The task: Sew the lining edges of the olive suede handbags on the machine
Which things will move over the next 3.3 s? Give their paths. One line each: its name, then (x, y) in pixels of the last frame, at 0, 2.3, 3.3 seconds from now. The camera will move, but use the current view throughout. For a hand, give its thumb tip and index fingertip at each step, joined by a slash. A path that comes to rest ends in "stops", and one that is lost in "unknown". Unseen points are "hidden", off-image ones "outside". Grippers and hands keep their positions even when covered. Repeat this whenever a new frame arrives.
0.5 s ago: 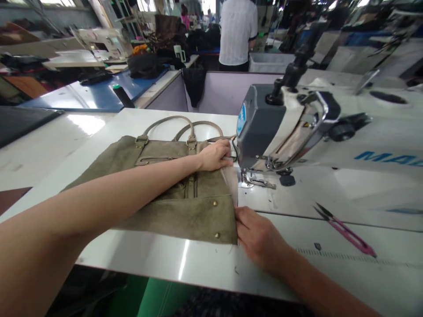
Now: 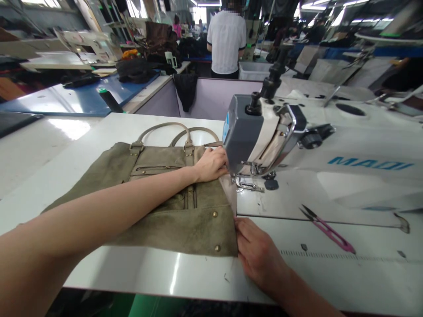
olive suede handbag: (159, 204) (157, 232) (165, 224)
left hand: (227, 170)/(225, 168) (199, 255)/(226, 223) (206, 237)/(232, 233)
right hand: (239, 239)/(223, 243) (232, 278)/(216, 254) (243, 289)/(220, 272)

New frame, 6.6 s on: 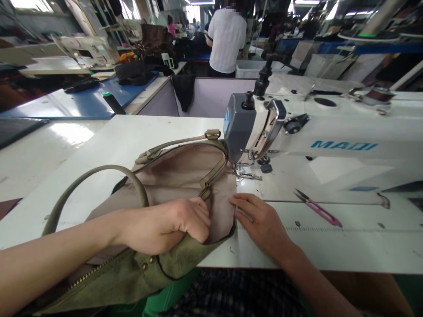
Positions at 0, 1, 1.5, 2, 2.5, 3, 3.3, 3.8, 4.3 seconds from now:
olive suede handbag: (155, 225) (155, 226) (153, 224) (152, 224) (162, 222) (163, 211) (163, 215) (169, 213) (174, 204)
left hand: (181, 235)/(183, 240) (220, 211)/(241, 206) (214, 201)/(230, 198) (214, 201)/(231, 197) (214, 210)/(234, 197) (225, 214)/(214, 211) (225, 284)/(228, 276) (234, 291)/(246, 244) (216, 215)/(213, 207)
right hand: (239, 210)/(228, 201) (230, 198)/(221, 197) (237, 220)/(222, 217) (237, 237)/(218, 228) (239, 237)/(224, 236) (242, 217)/(231, 218) (250, 244)/(228, 237) (237, 260)/(228, 267) (235, 269)/(230, 277)

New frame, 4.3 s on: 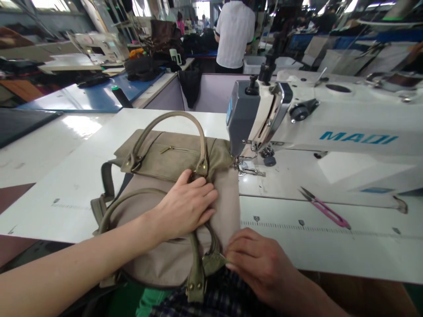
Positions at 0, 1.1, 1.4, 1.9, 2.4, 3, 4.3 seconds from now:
olive suede handbag: (173, 194) (178, 169) (183, 164) (184, 160) (186, 151) (184, 136) (118, 203)
left hand: (215, 208)/(213, 199) (223, 223)/(231, 189) (227, 214)/(235, 191) (224, 201)/(232, 193) (229, 180)/(231, 176) (198, 158)/(197, 142) (112, 251)/(146, 223)
right hand: (231, 262)/(226, 269) (237, 199)/(230, 199) (245, 203)/(230, 193) (251, 204)/(232, 193) (247, 193)/(234, 178) (249, 194)/(237, 183) (176, 213)/(180, 191)

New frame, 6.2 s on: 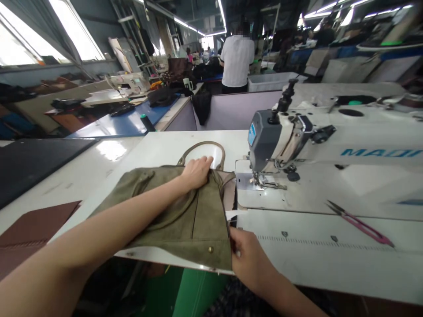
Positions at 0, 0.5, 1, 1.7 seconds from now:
olive suede handbag: (169, 216) (180, 225) (184, 225) (187, 227)
left hand: (203, 166)/(211, 158) (238, 195)/(237, 186) (236, 179)/(241, 179) (240, 186)/(237, 178)
right hand: (221, 244)/(221, 253) (248, 254)/(244, 249) (255, 245)/(239, 243) (254, 251)/(239, 245)

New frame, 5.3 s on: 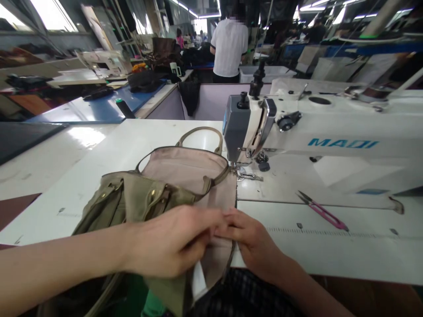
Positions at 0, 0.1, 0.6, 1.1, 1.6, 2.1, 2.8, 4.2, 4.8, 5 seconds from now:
olive suede handbag: (162, 216) (165, 216) (157, 208) (156, 212) (156, 211) (157, 211) (153, 199) (159, 198) stops
pink thread snips: (324, 212) (324, 212) (324, 212) (324, 212) (324, 212) (324, 212) (310, 207) (243, 186) (238, 193) (238, 193)
left hand: (215, 224)/(227, 224) (225, 198)/(232, 190) (239, 170)/(235, 168) (238, 169)/(238, 170) (238, 166)/(233, 176) (244, 167)/(235, 174) (240, 172)/(234, 179) (238, 171)/(231, 176) (242, 170)/(231, 175) (238, 169)/(232, 173)
right hand: (236, 235)/(214, 235) (231, 241)/(219, 251) (233, 242)/(233, 255) (234, 242)/(233, 255) (234, 239)/(232, 256) (233, 237)/(226, 252) (306, 205)/(305, 203) (245, 173)/(235, 179) (242, 177)/(242, 179) (242, 178)/(243, 180)

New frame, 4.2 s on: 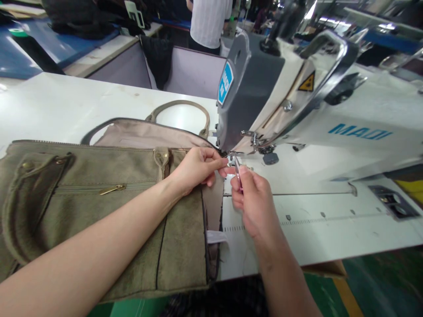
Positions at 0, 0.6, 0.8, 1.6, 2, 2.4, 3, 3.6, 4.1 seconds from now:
olive suede handbag: (109, 210) (106, 214) (105, 213) (106, 219) stops
pink thread snips: (241, 182) (238, 196) (239, 196) (268, 222) (271, 225) (261, 224) (259, 225) (276, 226) (277, 222)
left hand: (231, 162)/(222, 169) (240, 162)/(223, 168) (235, 160)/(223, 165) (235, 158)/(222, 167) (237, 157)/(226, 166) (244, 159)/(227, 166) (241, 171)/(240, 170) (235, 202)/(237, 160) (229, 202)/(243, 167)
right hand: (240, 165)/(226, 173) (237, 171)/(243, 175) (238, 171)/(246, 177) (270, 205)/(250, 218) (270, 206)/(250, 221) (258, 211)/(251, 231) (257, 212)/(250, 231) (277, 210)/(256, 221) (284, 209)/(262, 214)

